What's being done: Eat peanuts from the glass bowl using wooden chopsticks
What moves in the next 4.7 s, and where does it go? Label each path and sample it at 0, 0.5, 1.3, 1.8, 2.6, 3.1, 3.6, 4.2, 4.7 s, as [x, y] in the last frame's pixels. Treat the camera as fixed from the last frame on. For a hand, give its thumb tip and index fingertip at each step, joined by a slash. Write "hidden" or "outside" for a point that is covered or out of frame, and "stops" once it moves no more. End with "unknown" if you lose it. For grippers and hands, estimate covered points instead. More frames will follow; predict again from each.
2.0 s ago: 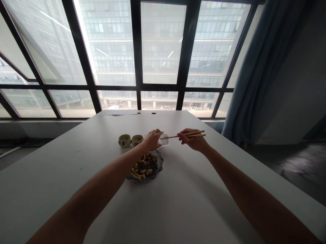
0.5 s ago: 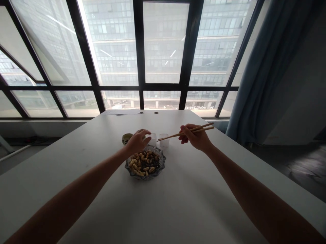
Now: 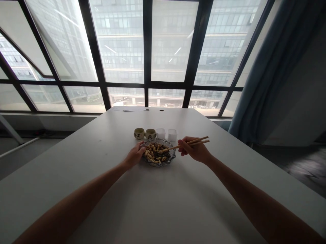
pair of wooden chopsticks: [185, 145] [186, 159] [189, 152] [188, 150] [187, 160] [188, 158] [186, 152] [192, 136] [191, 137]
right hand: [178, 141]/[180, 148] [177, 156]/[180, 161] [184, 148]/[185, 154] [187, 144]/[186, 149] [181, 159]/[181, 160] [182, 157]/[182, 159] [184, 146]/[183, 152] [189, 131]/[190, 136] [187, 133]/[188, 138]

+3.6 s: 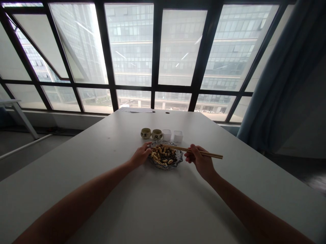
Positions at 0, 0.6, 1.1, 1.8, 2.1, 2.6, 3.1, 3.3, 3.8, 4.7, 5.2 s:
pair of wooden chopsticks: [193, 151] [198, 137] [197, 138] [195, 137] [189, 141] [188, 142] [191, 138] [192, 139] [188, 143] [191, 139] [192, 139]
left hand: [150, 149]/[152, 143] [150, 149]/[152, 143] [150, 149]/[152, 143] [150, 149]/[152, 143] [149, 149]/[152, 143] [150, 148]/[152, 142] [153, 153]/[152, 154] [154, 154]/[152, 155] [154, 147]/[154, 147] [153, 144]/[151, 144] [154, 148]/[154, 145]
right hand: [191, 145]/[189, 151] [195, 132]/[196, 137] [193, 133]/[194, 139] [191, 130]/[190, 138] [182, 137]/[185, 144] [181, 138]/[184, 146] [186, 133]/[187, 140] [186, 133]/[188, 141] [182, 141]/[184, 147] [188, 132]/[188, 140] [190, 131]/[190, 139]

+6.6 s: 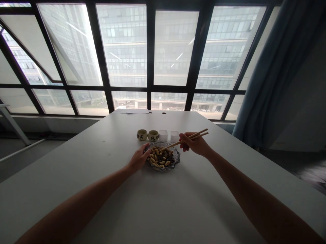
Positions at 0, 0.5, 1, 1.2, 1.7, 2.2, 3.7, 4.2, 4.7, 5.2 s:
pair of wooden chopsticks: [184, 141] [181, 142] [190, 135] [189, 135] [192, 136] [194, 134] [193, 132] [180, 130] [184, 128] [185, 128]
peanut in its shell: hidden hidden [163, 139] [162, 137] [164, 135] [169, 137] [165, 131] [157, 131] [161, 128] [162, 128]
left hand: [150, 150]/[150, 144] [150, 150]/[150, 144] [150, 150]/[150, 144] [150, 150]/[150, 144] [148, 138]/[148, 133] [157, 138]/[155, 128] [155, 142]/[156, 132] [155, 142]/[156, 131] [156, 140]/[154, 129] [143, 141]/[143, 130]
right hand: [179, 134]/[180, 142] [176, 137]/[177, 144] [190, 127]/[190, 133] [189, 126]/[190, 133] [185, 133]/[185, 141] [189, 129]/[189, 137] [194, 122]/[192, 131] [179, 122]/[178, 130] [184, 120]/[182, 128] [184, 120]/[183, 127]

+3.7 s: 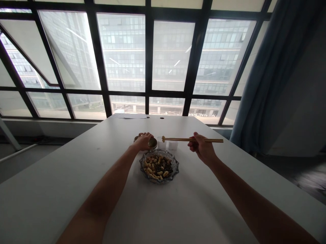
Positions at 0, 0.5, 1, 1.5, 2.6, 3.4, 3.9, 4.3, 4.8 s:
pair of wooden chopsticks: [193, 140] [179, 138] [183, 135] [184, 135] [185, 134] [186, 138] [182, 137] [174, 143] [183, 140]
peanut in its shell: [164, 139] [155, 138] [159, 135] [160, 136] [160, 135] [163, 138] [158, 139] [155, 143] hidden
left hand: [153, 149]/[154, 138] [153, 149]/[154, 138] [153, 147]/[152, 135] [140, 148]/[141, 136] [141, 146]/[138, 135] [153, 149]/[154, 137] [151, 149]/[154, 139] [153, 149]/[155, 138] [153, 146]/[153, 135]
right hand: [193, 130]/[191, 138] [178, 130]/[177, 138] [182, 128]/[181, 135] [183, 127]/[182, 135] [184, 126]/[183, 134] [184, 131]/[182, 138] [182, 130]/[179, 138] [170, 139]/[170, 144] [179, 130]/[180, 140]

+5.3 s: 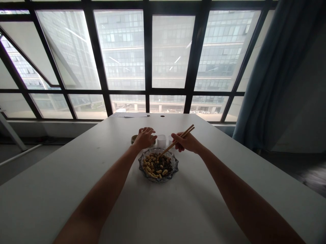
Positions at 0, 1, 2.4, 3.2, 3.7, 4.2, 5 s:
pair of wooden chopsticks: [177, 141] [179, 141] [179, 144] [186, 132] [184, 134] stops
left hand: [156, 137]/[156, 134] [146, 156]/[150, 149] [144, 155]/[150, 151] [146, 154]/[149, 151] stops
right hand: [169, 134]/[174, 144] [173, 132]/[176, 142] [171, 143]/[175, 148] [186, 123]/[185, 131] [183, 124]/[183, 132] stops

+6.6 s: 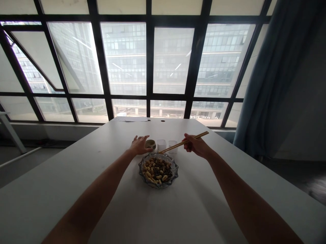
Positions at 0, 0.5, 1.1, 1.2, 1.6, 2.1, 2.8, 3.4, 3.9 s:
pair of wooden chopsticks: [185, 142] [186, 141] [189, 138] [189, 137] [173, 139] [179, 139] [177, 151] [174, 153] [174, 153]
peanut in its shell: [162, 152] [163, 149] [165, 141] [164, 139] hidden hidden hidden hidden hidden
left hand: [152, 149]/[149, 136] [153, 150]/[152, 138] [152, 153]/[152, 141] [153, 152]/[153, 141] [153, 152]/[152, 137] [153, 149]/[151, 138] [146, 159]/[150, 152] [144, 160]/[150, 152] [144, 160]/[149, 152]
right hand: [184, 134]/[184, 142] [187, 133]/[185, 140] [192, 129]/[192, 137] [192, 128]/[191, 136] [171, 133]/[170, 140] [176, 133]/[174, 141] [170, 146]/[174, 154] [168, 146]/[171, 155] [167, 148]/[170, 156]

